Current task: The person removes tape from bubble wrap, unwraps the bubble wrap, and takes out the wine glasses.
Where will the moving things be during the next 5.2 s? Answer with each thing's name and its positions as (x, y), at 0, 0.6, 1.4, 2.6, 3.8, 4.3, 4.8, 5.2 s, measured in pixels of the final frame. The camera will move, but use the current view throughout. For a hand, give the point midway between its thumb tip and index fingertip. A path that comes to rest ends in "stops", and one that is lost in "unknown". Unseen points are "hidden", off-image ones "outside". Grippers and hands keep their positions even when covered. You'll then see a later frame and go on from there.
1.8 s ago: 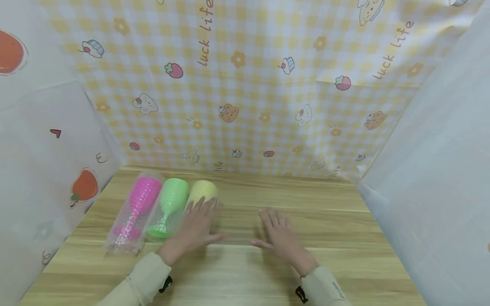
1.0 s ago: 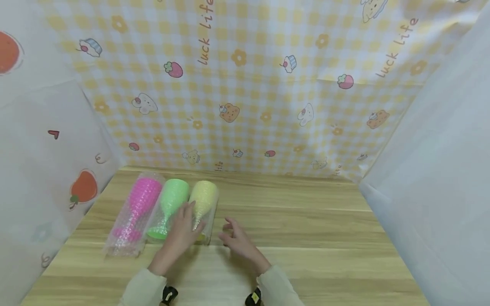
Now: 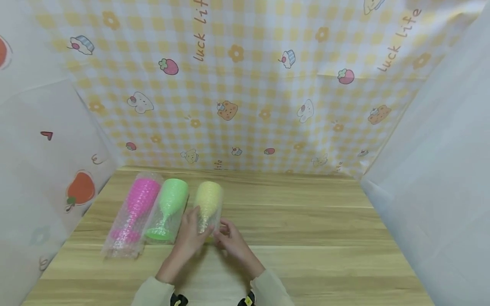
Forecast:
yellow plastic wine glass: (207, 208) (225, 212) (244, 229) (234, 240) (241, 246) (242, 246) (245, 247) (247, 246)
clear bubble wrap sheet: (207, 212) (225, 216) (246, 235) (233, 249) (239, 255) (240, 254) (243, 256) (245, 255)
left hand: (202, 217) (217, 223) (233, 243) (231, 222) (243, 226) (246, 226) (249, 227) (251, 227)
right hand: (214, 227) (231, 232) (259, 220) (245, 227) (255, 234) (257, 236) (259, 236) (262, 235)

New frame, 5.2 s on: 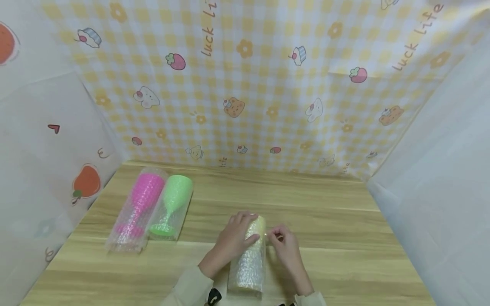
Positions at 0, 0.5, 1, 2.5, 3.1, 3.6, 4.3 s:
yellow plastic wine glass: (251, 248) (252, 249) (251, 249) (247, 249) (248, 247) (247, 245) (239, 242)
clear bubble wrap sheet: (249, 258) (250, 258) (249, 258) (246, 258) (241, 259) (226, 258) (221, 257)
left hand: (255, 227) (257, 227) (256, 226) (247, 223) (232, 219) (208, 229) (198, 255)
right hand: (266, 236) (267, 236) (265, 233) (252, 232) (246, 233) (246, 231) (234, 229)

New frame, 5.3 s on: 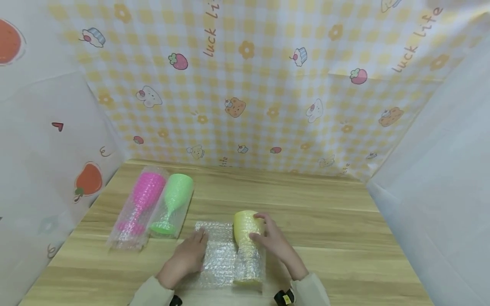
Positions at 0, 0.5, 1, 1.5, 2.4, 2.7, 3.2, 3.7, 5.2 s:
yellow plastic wine glass: (247, 241) (255, 241) (259, 241) (259, 241) (259, 241) (259, 241) (259, 241) (259, 241) (273, 242)
clear bubble wrap sheet: (225, 254) (231, 255) (233, 255) (240, 256) stops
left hand: (198, 252) (199, 251) (199, 249) (199, 246) (198, 248) (198, 250) (199, 245) (207, 246) (271, 266)
right hand: (249, 225) (264, 227) (269, 232) (275, 236) (291, 241) (292, 240) (286, 245) stops

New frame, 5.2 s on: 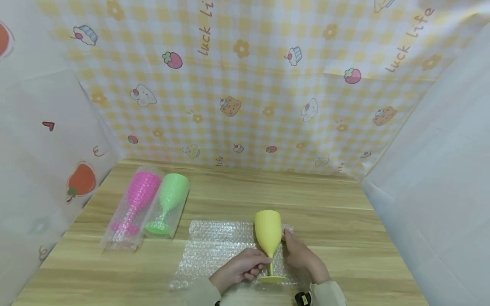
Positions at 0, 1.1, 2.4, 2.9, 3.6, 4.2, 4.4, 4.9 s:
yellow plastic wine glass: (269, 241) (257, 233) (245, 188) (247, 188) (247, 187) (254, 173) (256, 170) (259, 166)
left hand: (266, 265) (258, 255) (245, 202) (240, 200) (241, 228) (246, 210) (248, 206) (248, 197)

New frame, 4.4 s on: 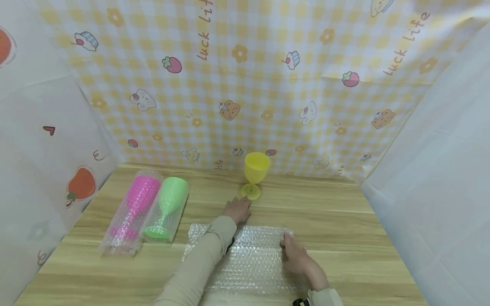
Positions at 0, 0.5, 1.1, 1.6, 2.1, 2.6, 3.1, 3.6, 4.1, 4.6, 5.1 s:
clear bubble wrap sheet: (239, 259) (239, 259) (239, 259) (239, 259) (239, 259) (239, 259) (240, 255) (257, 240) (283, 224) (286, 225) (297, 226)
left hand: (247, 209) (248, 201) (242, 206) (206, 201) (159, 211) (157, 215) (157, 217) (156, 221) stops
right hand: (284, 249) (284, 249) (283, 249) (283, 248) (283, 248) (282, 248) (281, 254) (297, 242) (320, 229) (274, 244) (281, 247)

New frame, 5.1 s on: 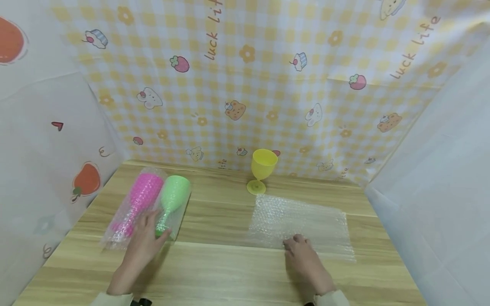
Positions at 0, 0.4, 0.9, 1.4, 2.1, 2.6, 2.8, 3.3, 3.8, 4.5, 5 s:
clear bubble wrap sheet: (300, 227) (315, 213) (317, 203) stops
green wine glass in bubble wrap: (170, 207) (170, 207) (170, 207) (170, 207) (169, 206) (170, 206) (173, 207) (204, 217) (226, 227) (241, 244) (241, 248)
left hand: (160, 221) (160, 221) (160, 221) (160, 221) (161, 220) (157, 214) (162, 211) (192, 224) (210, 236) (227, 252) (230, 240)
right hand: (283, 248) (302, 235) (308, 222) (310, 218) (306, 217) (233, 217) (211, 227) (208, 228) (229, 237) (247, 251) (241, 256)

